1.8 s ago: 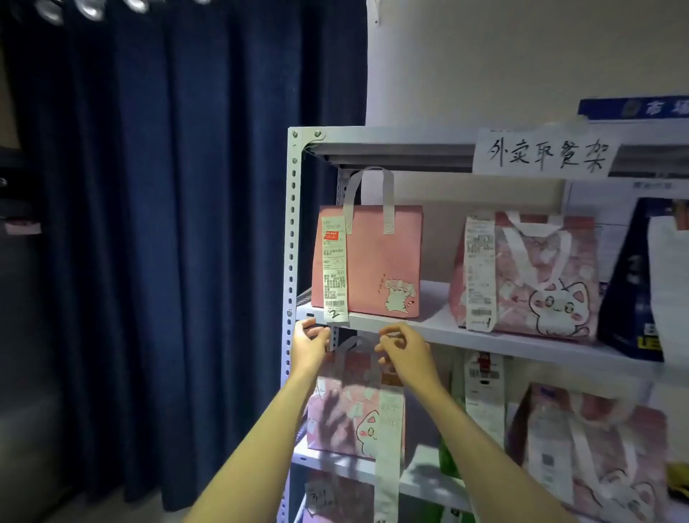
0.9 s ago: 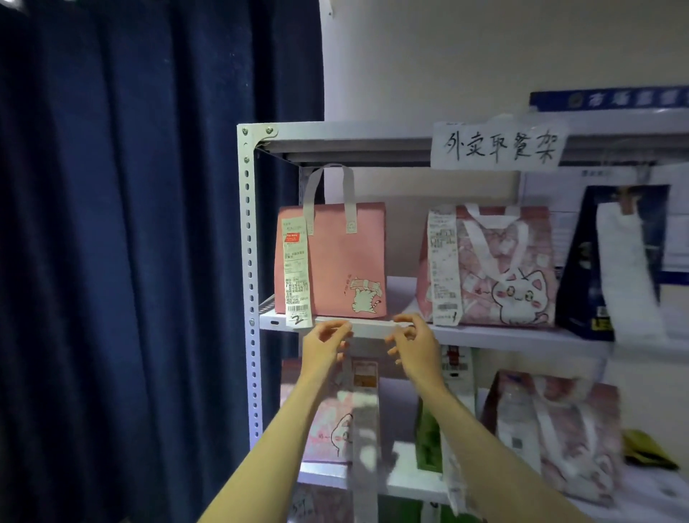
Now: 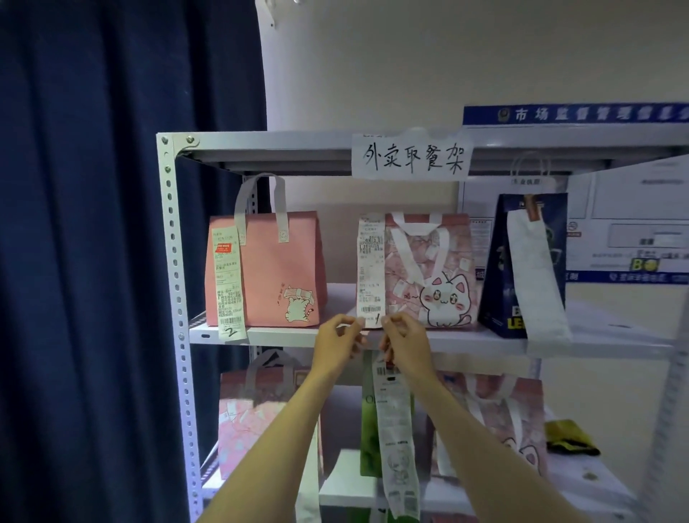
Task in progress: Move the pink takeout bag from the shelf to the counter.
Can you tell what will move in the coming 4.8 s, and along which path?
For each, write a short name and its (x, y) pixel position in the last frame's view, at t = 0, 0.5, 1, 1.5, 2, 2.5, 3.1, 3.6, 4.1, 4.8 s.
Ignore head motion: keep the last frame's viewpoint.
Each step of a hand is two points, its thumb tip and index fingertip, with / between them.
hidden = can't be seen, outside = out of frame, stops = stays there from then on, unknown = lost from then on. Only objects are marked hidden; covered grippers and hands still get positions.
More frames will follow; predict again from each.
left hand: (361, 321)/(360, 328) (400, 344)/(402, 344) (503, 342)/(501, 337) (540, 341)/(532, 355) (529, 329)/(518, 323) (522, 355)/(514, 355) (461, 480)/(459, 483) (450, 478)/(442, 475) (444, 475)/(445, 484) (390, 501)/(381, 515)
right hand: (385, 319)/(381, 324) (499, 355)/(494, 363) (569, 339)/(566, 343) (584, 340)/(581, 350) (571, 343)/(566, 348) (574, 374)/(570, 374) (514, 489)/(511, 495) (474, 479)/(468, 473) (475, 503)/(473, 507) (420, 513)/(416, 514)

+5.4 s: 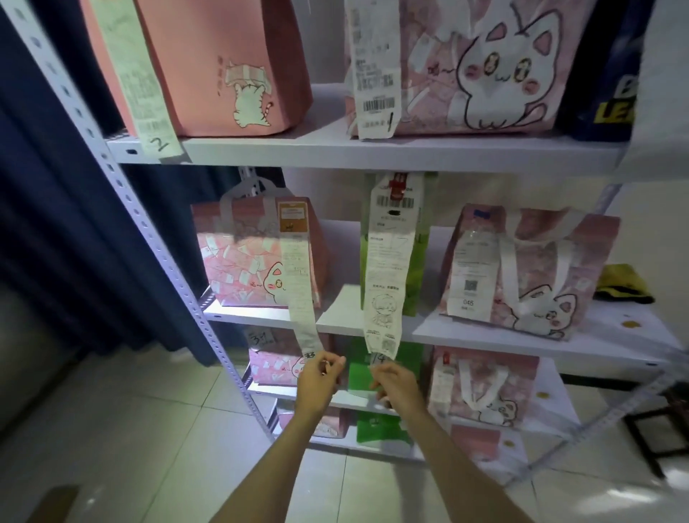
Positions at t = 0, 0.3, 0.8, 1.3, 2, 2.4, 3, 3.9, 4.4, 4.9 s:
pink patterned takeout bag with orange sticker: (256, 254) (256, 254) (256, 254) (257, 254) (258, 263) (257, 294) outside hidden hidden hidden
left hand: (342, 360)/(341, 368) (301, 347)/(293, 344) (289, 342)/(288, 345) (215, 282)/(217, 273) (209, 276)/(202, 263) (192, 312)/(181, 283) outside/(406, 513) unknown
right hand: (376, 372)/(373, 376) (327, 361)/(329, 345) (311, 341)/(309, 346) (300, 278)/(306, 272) (308, 279)/(305, 282) (316, 324)/(324, 306) outside unknown

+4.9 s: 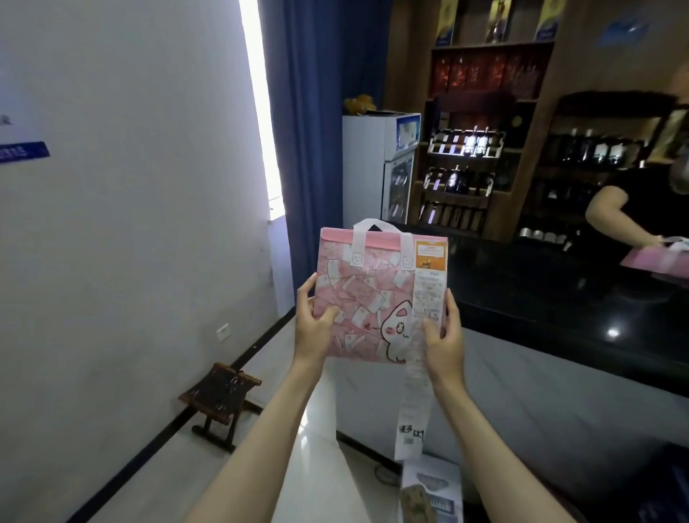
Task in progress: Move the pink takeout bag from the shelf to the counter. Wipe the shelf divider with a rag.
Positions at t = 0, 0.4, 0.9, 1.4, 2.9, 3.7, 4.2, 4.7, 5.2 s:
pink patterned takeout bag with orange sticker: (380, 295) (372, 226) (359, 208) (364, 206) (348, 236) hidden hidden hidden hidden
left hand: (337, 304)/(320, 274) (340, 238)/(334, 225) (330, 215)/(337, 213) (348, 223)/(338, 213) (154, 481)/(156, 477) outside/(5, 474) outside outside outside
right hand: (426, 317)/(446, 290) (411, 260)/(429, 236) (395, 248)/(411, 231) (393, 256)/(413, 241) (233, 453)/(233, 452) (86, 421)/(90, 419) (71, 366)/(72, 367) outside outside

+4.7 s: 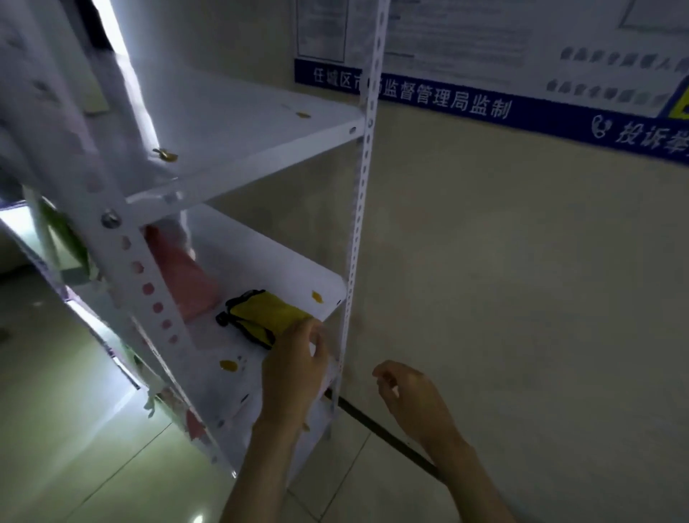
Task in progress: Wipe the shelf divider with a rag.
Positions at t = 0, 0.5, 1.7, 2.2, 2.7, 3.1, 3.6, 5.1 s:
yellow rag with black trim: (267, 318) (273, 319) (275, 338) (259, 359) (237, 372) (252, 348) (253, 363) (282, 313)
left hand: (319, 335)/(321, 332) (270, 329)/(271, 326) (175, 308)/(170, 326) (169, 322)/(171, 339) (171, 322)/(171, 344) (167, 322)/(170, 340) (166, 321)/(173, 338) (166, 318)/(176, 334)
right hand: (384, 382)/(378, 382) (307, 314)/(301, 316) (281, 341)/(262, 330) (260, 344)/(242, 333) (241, 367)/(216, 370) (253, 343)/(225, 341) (260, 360)/(234, 360) (274, 315)/(261, 306)

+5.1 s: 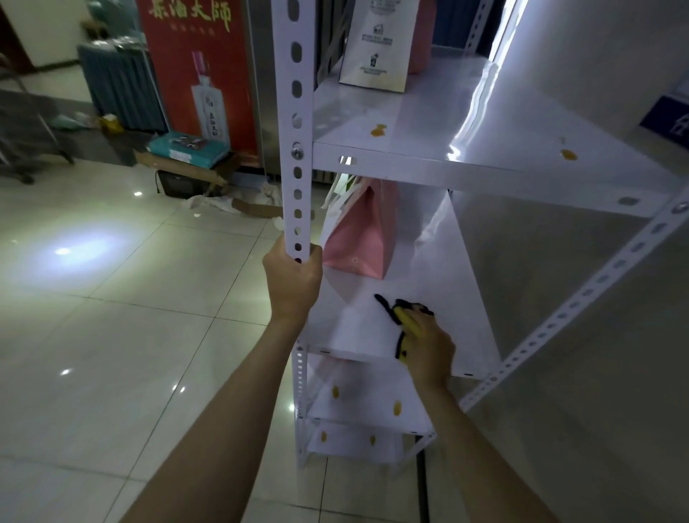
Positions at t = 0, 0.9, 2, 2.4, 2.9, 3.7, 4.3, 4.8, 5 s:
yellow rag with black trim: (412, 329) (426, 325) (429, 335) (438, 334) (358, 359) (453, 239) (383, 146) (367, 118) (392, 164)
left hand: (313, 246)/(303, 259) (312, 245)/(305, 256) (308, 244)/(302, 259) (298, 248)/(300, 261) (310, 253)/(302, 264) (332, 117)/(312, 102) (321, 123)/(316, 121) (323, 128)/(314, 120) (321, 128)/(308, 116)
right hand: (400, 321)/(398, 305) (421, 318)/(422, 301) (436, 353)/(419, 320) (432, 337)/(432, 320) (353, 378)/(344, 347) (454, 223)/(441, 161) (380, 123)/(349, 113) (361, 116)/(345, 98) (362, 139)/(364, 120)

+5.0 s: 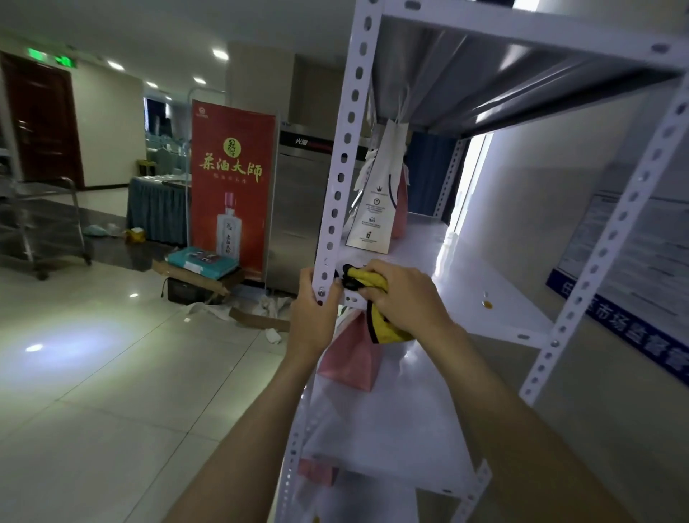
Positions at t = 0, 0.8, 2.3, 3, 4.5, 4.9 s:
yellow rag with black trim: (379, 304) (403, 288) (441, 280) (404, 273) (362, 446) outside
left hand: (338, 280)/(331, 273) (339, 279)/(330, 280) (338, 280)/(328, 281) (337, 279)/(326, 277) (322, 385)/(314, 370) (308, 442)/(301, 414)
right hand: (362, 289)/(363, 278) (395, 279)/(387, 263) (431, 281)/(434, 279) (386, 265)/(398, 272) (359, 439)/(357, 418) outside/(343, 499)

